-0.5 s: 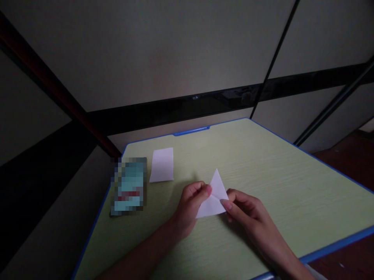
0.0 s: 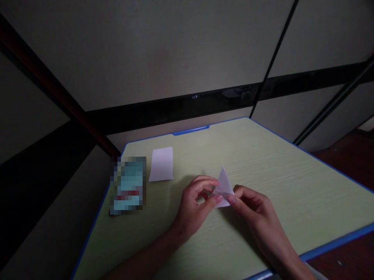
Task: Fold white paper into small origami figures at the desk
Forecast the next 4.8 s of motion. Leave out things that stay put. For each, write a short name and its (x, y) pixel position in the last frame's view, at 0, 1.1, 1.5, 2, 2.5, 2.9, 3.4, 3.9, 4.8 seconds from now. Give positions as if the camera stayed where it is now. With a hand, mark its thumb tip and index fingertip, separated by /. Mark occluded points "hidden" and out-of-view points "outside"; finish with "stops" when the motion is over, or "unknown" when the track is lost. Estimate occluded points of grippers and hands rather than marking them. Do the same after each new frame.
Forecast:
creased white origami paper: (223, 191) (230, 194) (229, 195) (230, 190) (232, 196) (221, 189) (213, 190) (214, 194) (221, 191)
left hand: (221, 196)/(219, 186) (224, 197)/(228, 192) (224, 199)/(227, 191) (224, 196)/(230, 205) (225, 197)/(232, 207) (209, 182)/(210, 191) (214, 189)/(214, 188) (210, 185)/(211, 195) (210, 182)/(221, 191)
right hand: (226, 196)/(233, 210) (230, 192)/(229, 212) (226, 196)/(231, 212) (228, 194)/(231, 211) (230, 203)/(227, 206) (232, 203)/(232, 210) (226, 208)/(220, 188) (220, 205)/(212, 199) (225, 192)/(224, 204)

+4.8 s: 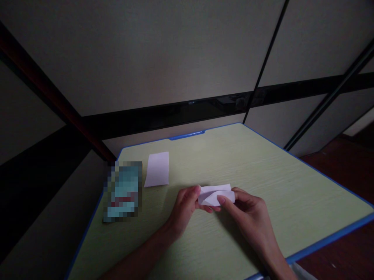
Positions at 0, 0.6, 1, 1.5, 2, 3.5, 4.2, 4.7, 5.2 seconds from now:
creased white origami paper: (215, 195) (212, 192) (215, 195) (216, 196) (216, 195) (214, 207) (216, 206) (215, 208) (216, 214)
left hand: (204, 187)/(215, 195) (211, 198)/(210, 199) (214, 196)/(213, 199) (212, 194)/(210, 199) (206, 193)/(202, 201) (214, 203)/(219, 219) (215, 198)/(218, 218) (214, 200)/(218, 219) (218, 205)/(213, 226)
right hand: (219, 196)/(218, 208) (216, 202)/(214, 206) (218, 198)/(221, 209) (219, 199)/(229, 212) (224, 194)/(230, 211) (219, 198)/(213, 199) (217, 196)/(222, 213) (217, 195)/(227, 216) (218, 199)/(226, 220)

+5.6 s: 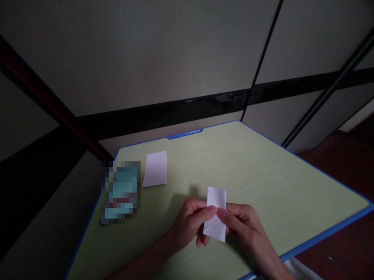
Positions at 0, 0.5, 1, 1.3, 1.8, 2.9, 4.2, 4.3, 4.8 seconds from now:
creased white origami paper: (216, 214) (217, 207) (211, 206) (205, 211) (211, 220) (183, 189) (217, 212) (212, 208) (216, 221)
left hand: (217, 204)/(219, 227) (219, 205)/(212, 229) (219, 207)/(216, 209) (223, 211)/(214, 212) (188, 178)/(189, 184) (180, 178)/(184, 186) (218, 214)/(220, 226) (214, 210)/(217, 220) (224, 225)/(210, 225)
right hand: (218, 206)/(227, 238) (221, 210)/(225, 231) (215, 210)/(217, 228) (210, 216)/(210, 231) (213, 217)/(223, 239) (215, 217)/(223, 234) (223, 207)/(221, 210) (220, 209)/(219, 205) (208, 230)/(222, 235)

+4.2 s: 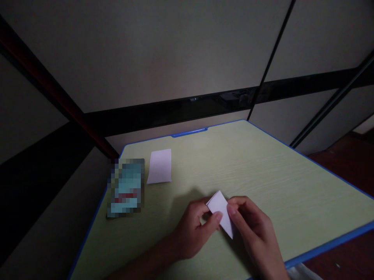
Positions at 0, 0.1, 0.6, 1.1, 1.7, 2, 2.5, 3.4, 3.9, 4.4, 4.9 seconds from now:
creased white origami paper: (221, 212) (217, 208) (221, 222) (221, 224) (219, 204) (223, 219) (225, 229) (216, 193) (213, 198) (226, 245) (224, 228)
left hand: (222, 214)/(224, 226) (218, 210)/(221, 220) (229, 226)/(215, 225) (226, 218)/(221, 222) (209, 194)/(204, 194) (220, 211)/(214, 214) (232, 222)/(222, 232) (186, 178)/(183, 184) (186, 176)/(185, 181) (213, 200)/(211, 202) (213, 204)/(212, 204)
right hand: (228, 207)/(226, 210) (225, 209)/(224, 205) (212, 230)/(226, 235) (219, 227)/(223, 234) (228, 209)/(230, 221) (223, 222)/(230, 230) (221, 230)/(239, 239) (241, 203)/(243, 198) (240, 204)/(242, 193) (224, 216)/(228, 222) (233, 205)/(228, 200)

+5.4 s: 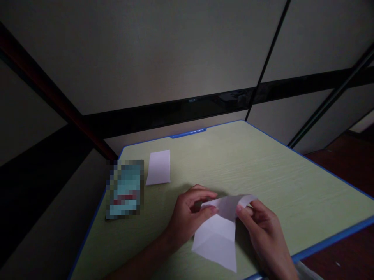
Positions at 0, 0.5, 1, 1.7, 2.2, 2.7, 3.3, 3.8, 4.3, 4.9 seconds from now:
creased white origami paper: (219, 232) (219, 237) (222, 240) (222, 237) (221, 238) (222, 246) (219, 239) (218, 244) (217, 249) (222, 244)
left hand: (217, 209)/(219, 200) (216, 208)/(221, 215) (217, 207)/(224, 214) (214, 206)/(217, 210) (216, 206)/(213, 218) (220, 212)/(217, 224) (215, 210)/(214, 212) (219, 209)/(214, 218) (223, 214)/(216, 218) (220, 217)/(221, 225)
right hand: (234, 204)/(234, 213) (227, 214)/(225, 209) (223, 213)/(225, 214) (231, 214)/(226, 226) (233, 210)/(232, 210) (236, 217)/(232, 219) (232, 213)/(223, 210) (226, 214)/(226, 224) (222, 213)/(226, 231) (223, 213)/(222, 216)

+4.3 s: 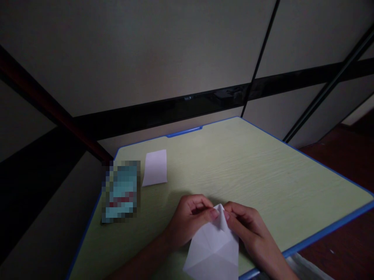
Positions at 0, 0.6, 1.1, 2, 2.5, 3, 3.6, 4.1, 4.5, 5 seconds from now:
creased white origami paper: (214, 247) (219, 242) (220, 233) (225, 234) (225, 237) (228, 236) (225, 237) (226, 238) stops
left hand: (220, 212)/(213, 217) (217, 214)/(218, 223) (218, 210)/(225, 205) (215, 210)/(219, 202) (213, 209)/(213, 211) (216, 213)/(218, 211) (215, 207)/(217, 211) (218, 206)/(217, 213) (214, 204)/(210, 218) (217, 206)/(213, 219)
right hand: (219, 211)/(223, 228) (220, 211)/(219, 214) (224, 210)/(221, 207) (220, 216)/(217, 210) (222, 217)/(218, 212) (225, 211)/(222, 212) (223, 213)/(220, 216) (227, 209)/(228, 219) (223, 212)/(230, 221) (227, 205)/(235, 207)

